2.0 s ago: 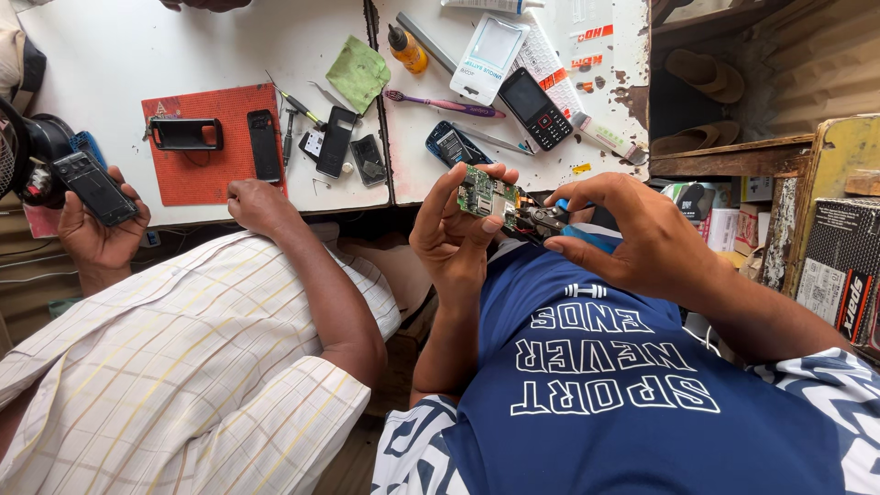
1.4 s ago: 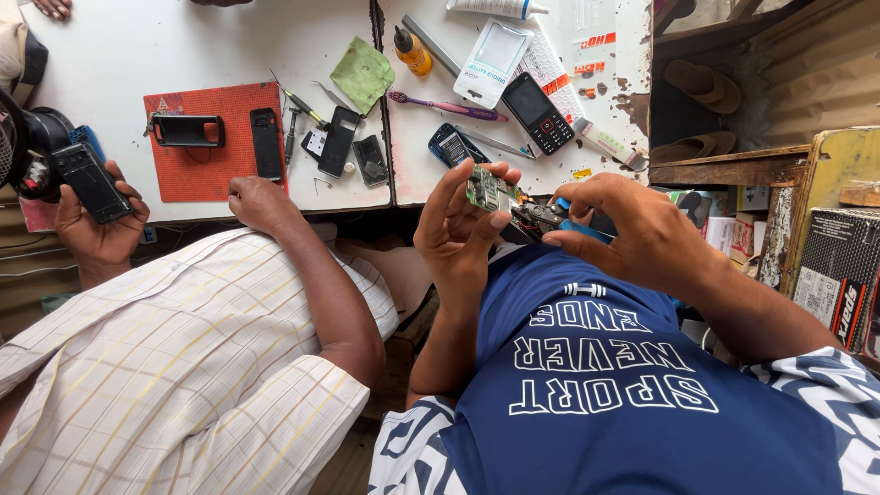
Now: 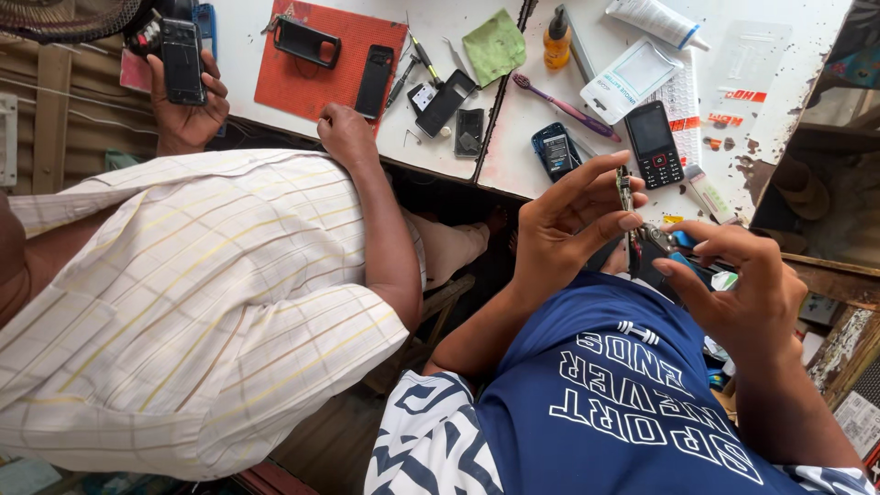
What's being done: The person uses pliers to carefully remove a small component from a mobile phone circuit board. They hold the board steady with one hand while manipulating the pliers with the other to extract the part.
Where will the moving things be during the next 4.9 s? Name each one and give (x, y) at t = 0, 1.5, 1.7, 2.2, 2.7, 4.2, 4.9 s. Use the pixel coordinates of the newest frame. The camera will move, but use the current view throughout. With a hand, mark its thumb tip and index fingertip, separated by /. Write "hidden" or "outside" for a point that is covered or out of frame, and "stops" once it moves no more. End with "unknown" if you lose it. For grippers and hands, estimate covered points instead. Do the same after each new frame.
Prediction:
green phone circuit board: (627, 206) (611, 209) (610, 210) (610, 214) (612, 248) (610, 239) (614, 254)
blue-handled pliers: (677, 257) (659, 253) (656, 253) (654, 261) (652, 287) (664, 276) (662, 277)
left hand: (630, 222)/(620, 164) (611, 224)/(598, 160) (608, 226)/(597, 159) (603, 232)/(610, 164) (597, 250)/(634, 195) (593, 265)/(606, 194) (603, 266)/(630, 216)
right hand: (658, 262)/(709, 235) (639, 266)/(678, 239) (638, 268)/(670, 232) (638, 282)/(669, 255) (672, 270)/(674, 263) (639, 303)/(690, 266) (664, 302)/(672, 254)

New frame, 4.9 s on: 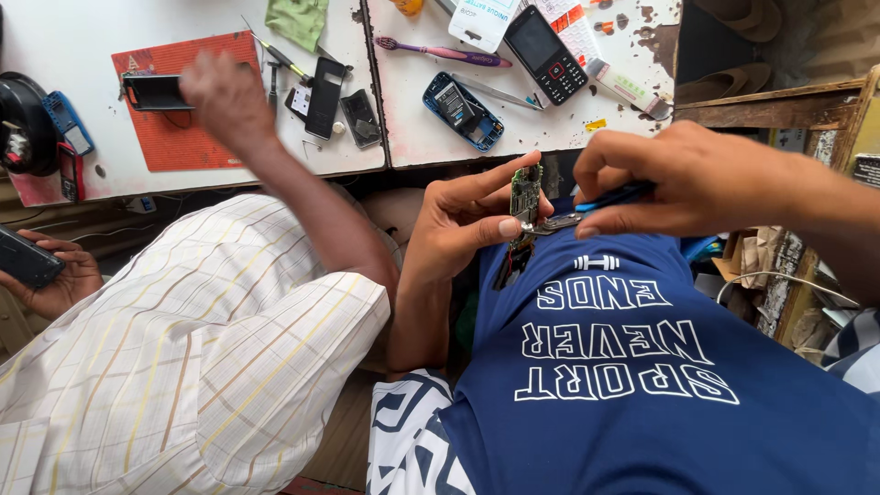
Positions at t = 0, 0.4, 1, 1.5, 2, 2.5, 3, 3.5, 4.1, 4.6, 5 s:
green phone circuit board: (524, 212) (538, 219) (519, 208) (526, 211) (531, 212) (532, 209) (528, 215) (525, 210) (527, 203) (512, 204) (482, 197)
blue-handled pliers: (583, 214) (592, 208) (583, 220) (561, 217) (560, 211) (557, 209) (569, 197) (561, 208) (563, 204) (584, 195) (570, 220)
left hand: (516, 230)/(527, 165) (530, 232)/(548, 163) (506, 205)/(512, 143) (521, 200)/(519, 144) (520, 190)/(522, 150) (520, 187)/(522, 152) (515, 198)/(527, 157) (510, 189)/(513, 151) (515, 190)/(508, 148) (501, 207)/(516, 156) (481, 219)/(431, 170)
right hand: (593, 240)/(586, 184) (604, 236)/(590, 184) (580, 237)/(585, 193) (581, 230)/(564, 187) (599, 207)/(567, 179) (603, 200)/(568, 175) (575, 228)/(567, 186) (564, 228)/(563, 183) (567, 224)/(563, 177) (587, 223)/(574, 182) (564, 249)/(556, 197)

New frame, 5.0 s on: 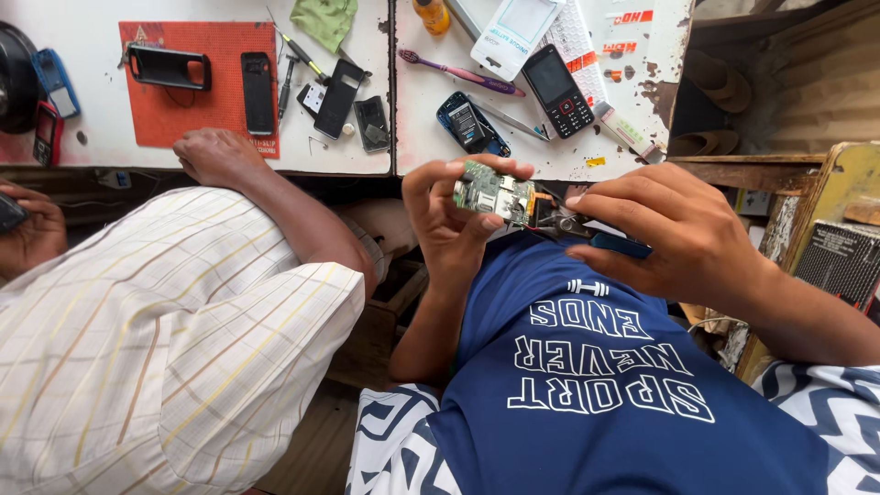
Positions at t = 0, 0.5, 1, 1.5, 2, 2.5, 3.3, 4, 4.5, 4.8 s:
green phone circuit board: (503, 197) (512, 202) (512, 201) (506, 205) (508, 190) (530, 209) (535, 224) (540, 235) (539, 217) (536, 212)
left hand: (500, 217)/(457, 164) (525, 241)/(465, 200) (533, 238)/(469, 213) (533, 221)/(479, 247) (500, 194)/(475, 145) (521, 204)/(511, 156) (528, 216)/(533, 164) (533, 229)/(549, 180) (529, 203)/(531, 157) (526, 203)/(530, 157)
right hand: (572, 257)/(574, 206) (564, 247)/(582, 194) (560, 245)/(583, 197) (553, 229)/(580, 195) (567, 244)/(588, 202) (576, 229)/(571, 192) (581, 243)/(571, 200) (591, 250)/(574, 213) (572, 243)/(578, 201) (573, 235)/(582, 199)

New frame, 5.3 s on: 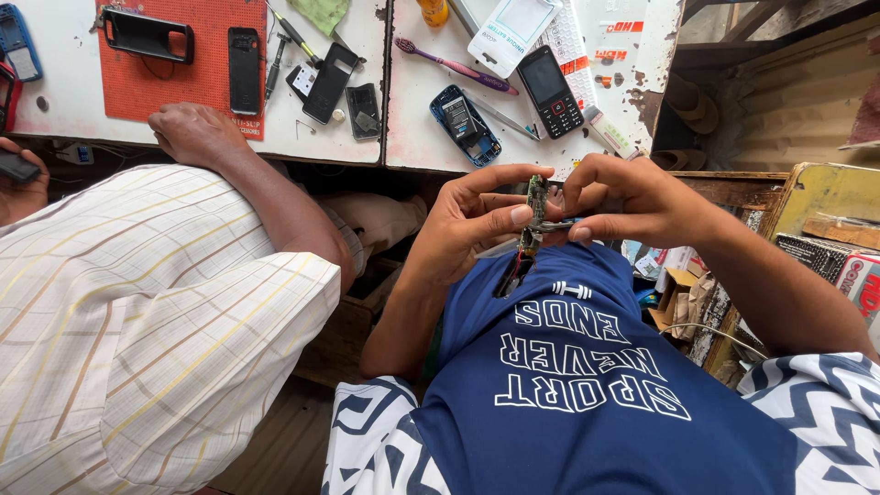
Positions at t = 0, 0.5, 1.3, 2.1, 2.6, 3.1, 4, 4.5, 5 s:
green phone circuit board: (532, 224) (530, 214) (535, 212) (527, 190) (523, 194) (529, 198) (540, 202) (534, 202) (534, 207)
blue-handled pliers: (576, 223) (578, 216) (578, 217) (574, 199) (570, 203) (571, 211) (587, 209) (607, 210) (571, 201)
left hand: (523, 216)/(542, 170) (521, 202)/(524, 159) (527, 208)/(545, 162) (520, 182)/(520, 143) (520, 190)/(528, 143) (521, 191)/(528, 143) (535, 189)/(538, 146) (527, 187)/(536, 146) (526, 186)/(535, 149)
right hand: (577, 238)/(571, 204) (564, 246)/(571, 196) (577, 243)/(571, 204) (560, 223)/(569, 177) (558, 227)/(560, 193) (576, 213)/(574, 200) (582, 234)/(584, 190) (591, 220)/(612, 183) (575, 212)/(577, 186)

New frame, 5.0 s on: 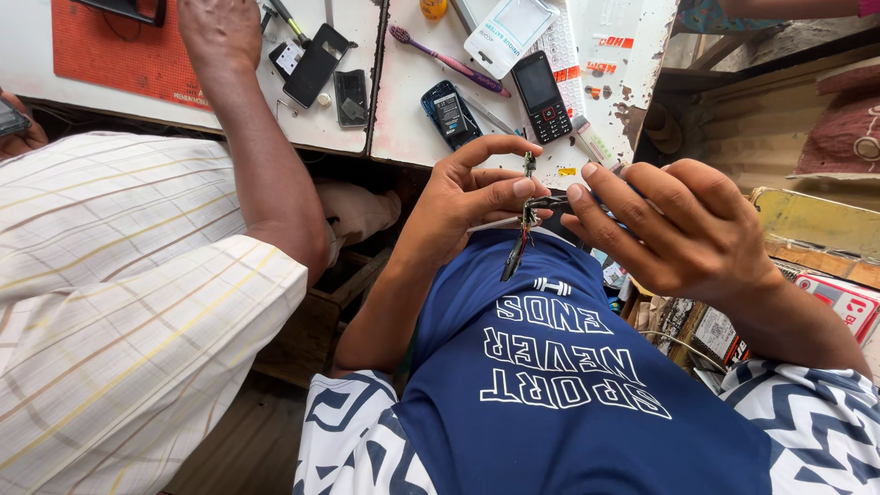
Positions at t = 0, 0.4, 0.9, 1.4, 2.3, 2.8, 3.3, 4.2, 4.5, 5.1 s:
green phone circuit board: (528, 206) (528, 207) (529, 211) (531, 218) (535, 200) (533, 195) (533, 196) (497, 210) (497, 209) (506, 187)
blue-handled pliers: (569, 202) (566, 201) (568, 208) (576, 216) (581, 205) (574, 208) (566, 212) (604, 239) (602, 242) (567, 211)
left hand: (522, 184)/(533, 148) (523, 185)/(535, 150) (525, 194)/(540, 152) (525, 206)/(547, 167) (529, 187)/(532, 141) (519, 182)/(525, 142) (521, 188)/(522, 148) (466, 232)/(463, 172) (465, 227)/(461, 167) (501, 219)/(487, 168)
right hand: (571, 214)/(577, 187) (568, 214)/(577, 186) (567, 229)/(574, 183) (579, 235)/(569, 202) (562, 228)/(582, 181) (565, 231)/(577, 199) (575, 215)/(571, 195) (587, 263)/(598, 212) (585, 268)/(596, 216) (554, 232)/(583, 205)

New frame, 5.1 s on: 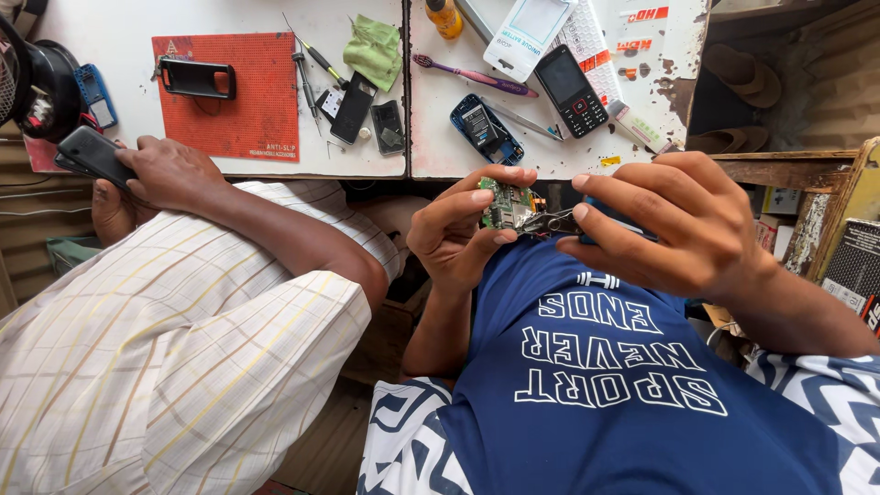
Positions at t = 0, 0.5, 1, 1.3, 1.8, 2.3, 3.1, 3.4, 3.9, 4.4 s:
green phone circuit board: (507, 205) (513, 198) (515, 191) (514, 192) (515, 195) (525, 212) (519, 199) stops
blue-handled pliers: (573, 220) (571, 215) (569, 205) (565, 203) (567, 203) (568, 221) (575, 208) stops
left hand: (509, 235)/(483, 191) (521, 228)/(496, 181) (519, 214)/(494, 169) (519, 207)/(497, 165) (512, 210)/(496, 166) (515, 221)/(508, 175) (512, 211)/(496, 169) (513, 208)/(500, 169) stops
right hand: (566, 242)/(587, 213) (588, 232)/(592, 205) (597, 208)/(590, 192) (610, 205)/(594, 188) (585, 236)/(588, 194) (579, 229)/(562, 211) (577, 227)/(592, 196) (574, 227)/(589, 195) stops

